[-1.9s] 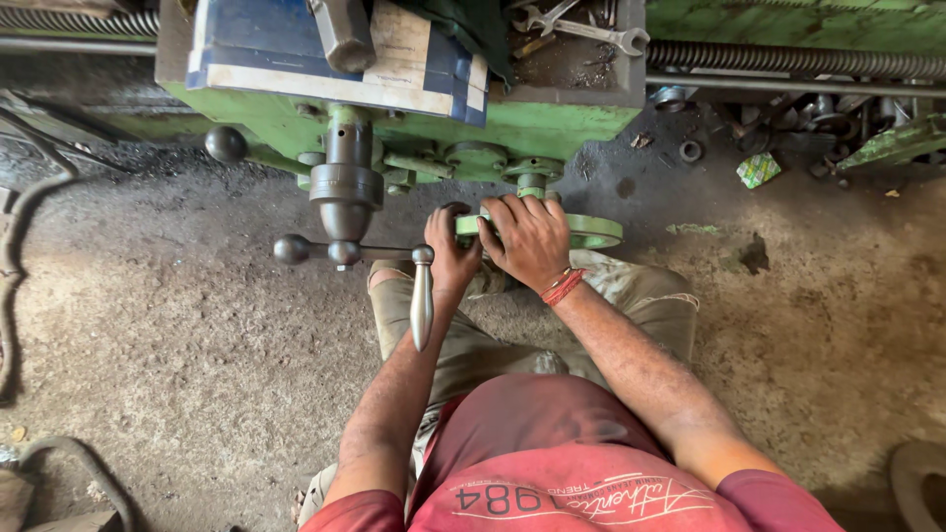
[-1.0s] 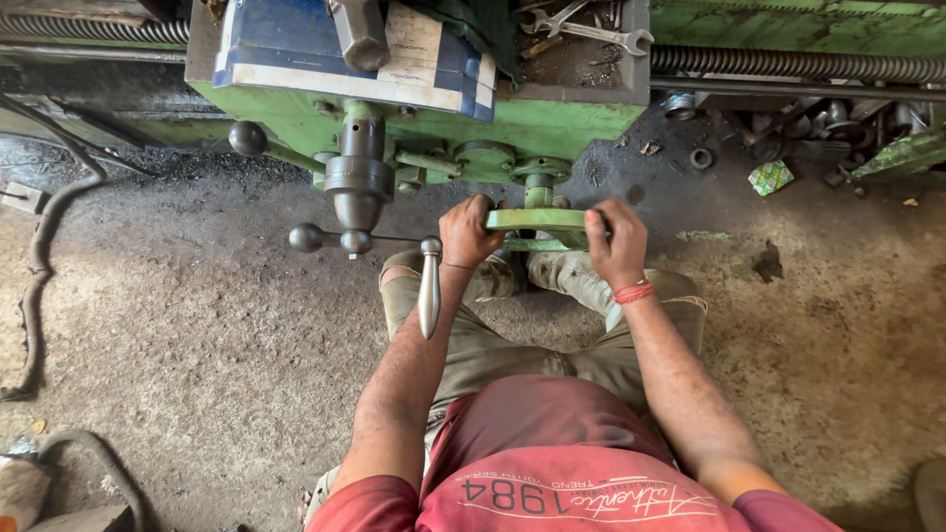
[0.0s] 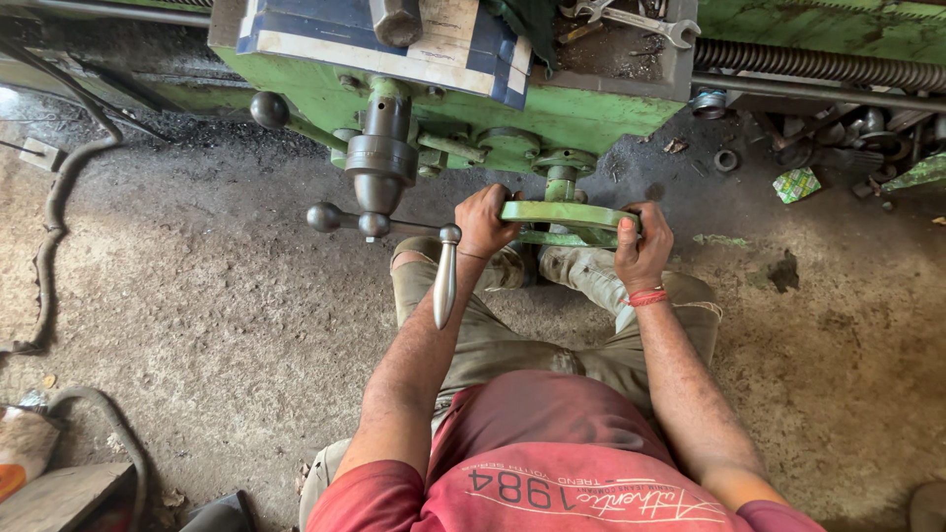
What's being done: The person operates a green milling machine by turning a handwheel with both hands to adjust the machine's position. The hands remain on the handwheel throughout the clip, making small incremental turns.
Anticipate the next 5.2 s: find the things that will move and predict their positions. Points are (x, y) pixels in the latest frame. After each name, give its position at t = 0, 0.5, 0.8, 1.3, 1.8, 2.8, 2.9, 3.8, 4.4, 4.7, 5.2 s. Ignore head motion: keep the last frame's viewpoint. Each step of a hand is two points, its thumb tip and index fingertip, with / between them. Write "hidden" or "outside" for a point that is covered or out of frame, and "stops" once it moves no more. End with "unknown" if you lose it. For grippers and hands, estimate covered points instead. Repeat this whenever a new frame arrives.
left hand: (522, 198)/(503, 205) (520, 197)/(502, 204) (518, 195)/(502, 203) (519, 195)/(501, 203) (514, 200)/(499, 204) (512, 199)/(496, 205) (511, 199)/(495, 204) (509, 199)/(494, 203) (507, 199)/(493, 205) (508, 208)/(494, 203) (507, 214)/(496, 198)
right hand: (623, 216)/(626, 215) (620, 216)/(625, 215) (620, 216)/(624, 216) (617, 213)/(623, 213) (616, 213)/(622, 212) (617, 211)/(624, 213) (615, 210)/(623, 212) (614, 210)/(621, 211) (612, 210)/(620, 209) (612, 210)/(621, 208) (606, 201)/(613, 210)

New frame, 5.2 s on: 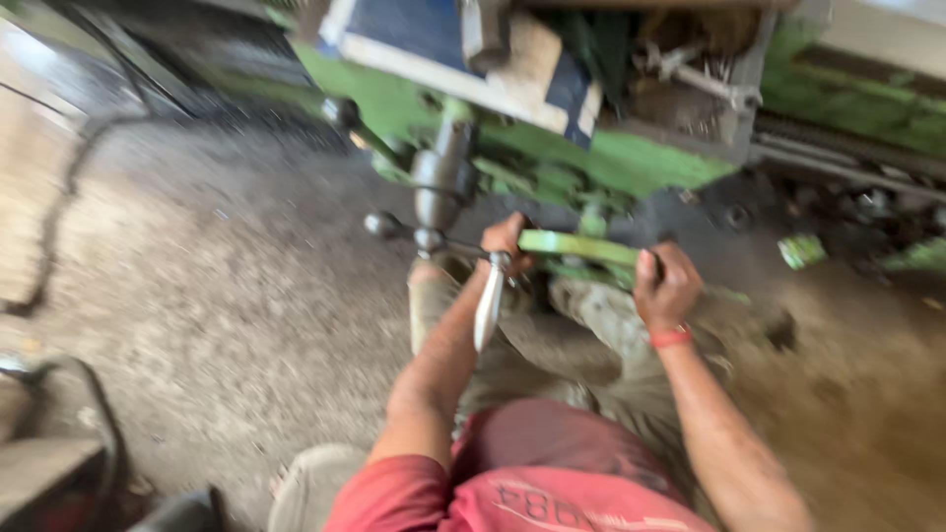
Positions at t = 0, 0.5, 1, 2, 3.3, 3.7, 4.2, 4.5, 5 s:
left hand: (536, 245)/(527, 228) (540, 227)/(522, 230) (552, 264)/(549, 236) (557, 245)/(553, 224) (564, 228)/(548, 226) (552, 234)/(545, 224) stops
right hand: (643, 250)/(647, 260) (642, 254)/(647, 262) (645, 259)/(649, 265) (622, 266)/(654, 239) (624, 264)/(644, 254) (618, 267)/(641, 248) (624, 254)/(642, 245) stops

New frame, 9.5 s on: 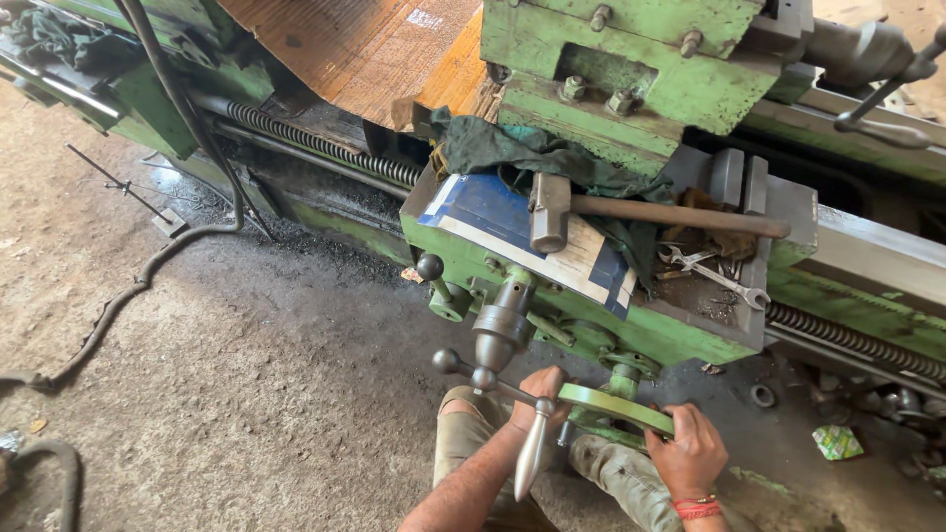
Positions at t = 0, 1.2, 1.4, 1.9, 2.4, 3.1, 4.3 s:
green handwheel: (616, 414) (616, 403) (627, 401) (645, 408) stops
left hand: (577, 387)/(560, 384) (567, 387)/(563, 371) (584, 405)/(586, 369) (620, 397)/(625, 375) (609, 392)/(618, 379) (613, 396)/(585, 363) (605, 400)/(585, 370)

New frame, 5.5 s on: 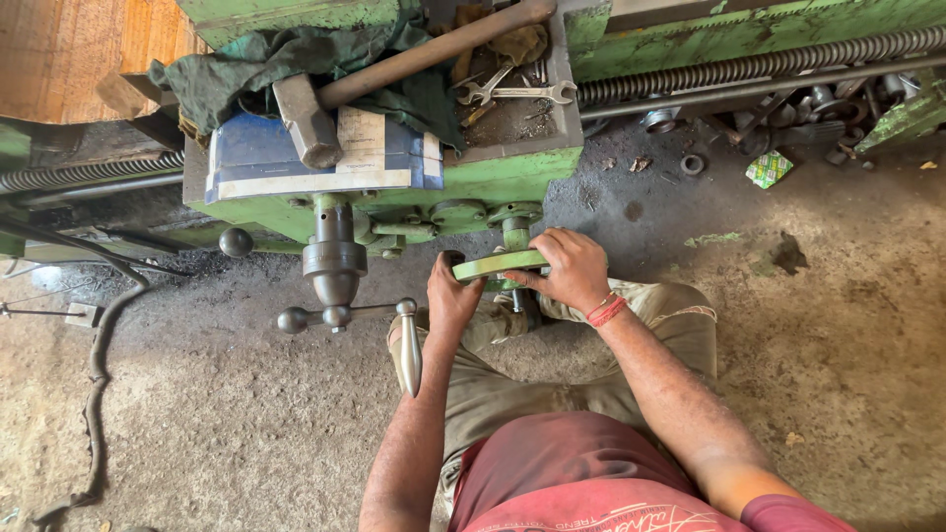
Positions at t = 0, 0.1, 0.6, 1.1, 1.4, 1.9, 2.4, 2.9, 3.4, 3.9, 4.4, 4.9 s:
right hand: (505, 272)/(537, 250) (504, 273)/(537, 249) (502, 275)/(536, 249) (501, 276)/(535, 250) (501, 277)/(534, 251) (500, 276)/(533, 252) (497, 276)/(528, 253) (495, 277)/(524, 252) (492, 277)/(521, 253) stops

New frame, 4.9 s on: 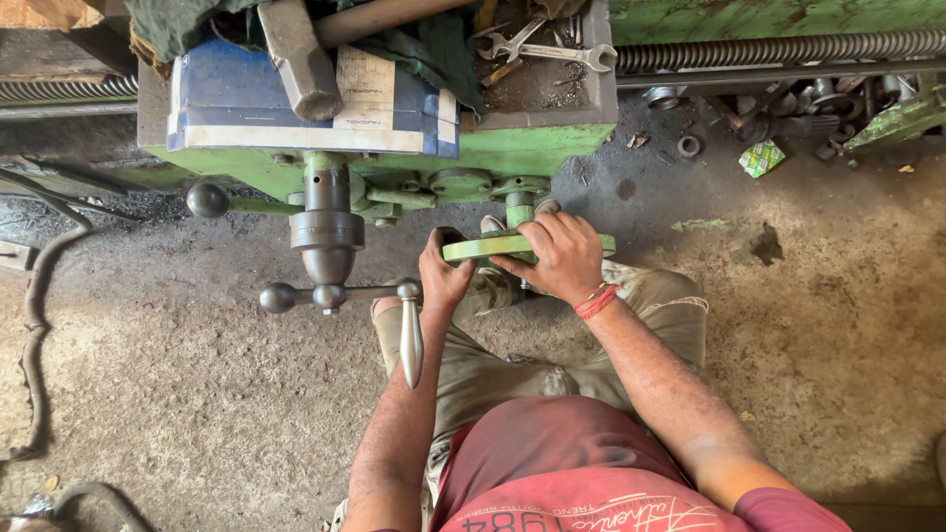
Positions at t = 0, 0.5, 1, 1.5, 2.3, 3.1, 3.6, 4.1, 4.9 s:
right hand: (492, 257)/(527, 233) (492, 258)/(523, 231) (490, 257)/(523, 234) (488, 257)/(519, 233) (496, 260)/(517, 232) (523, 256)/(548, 228) stops

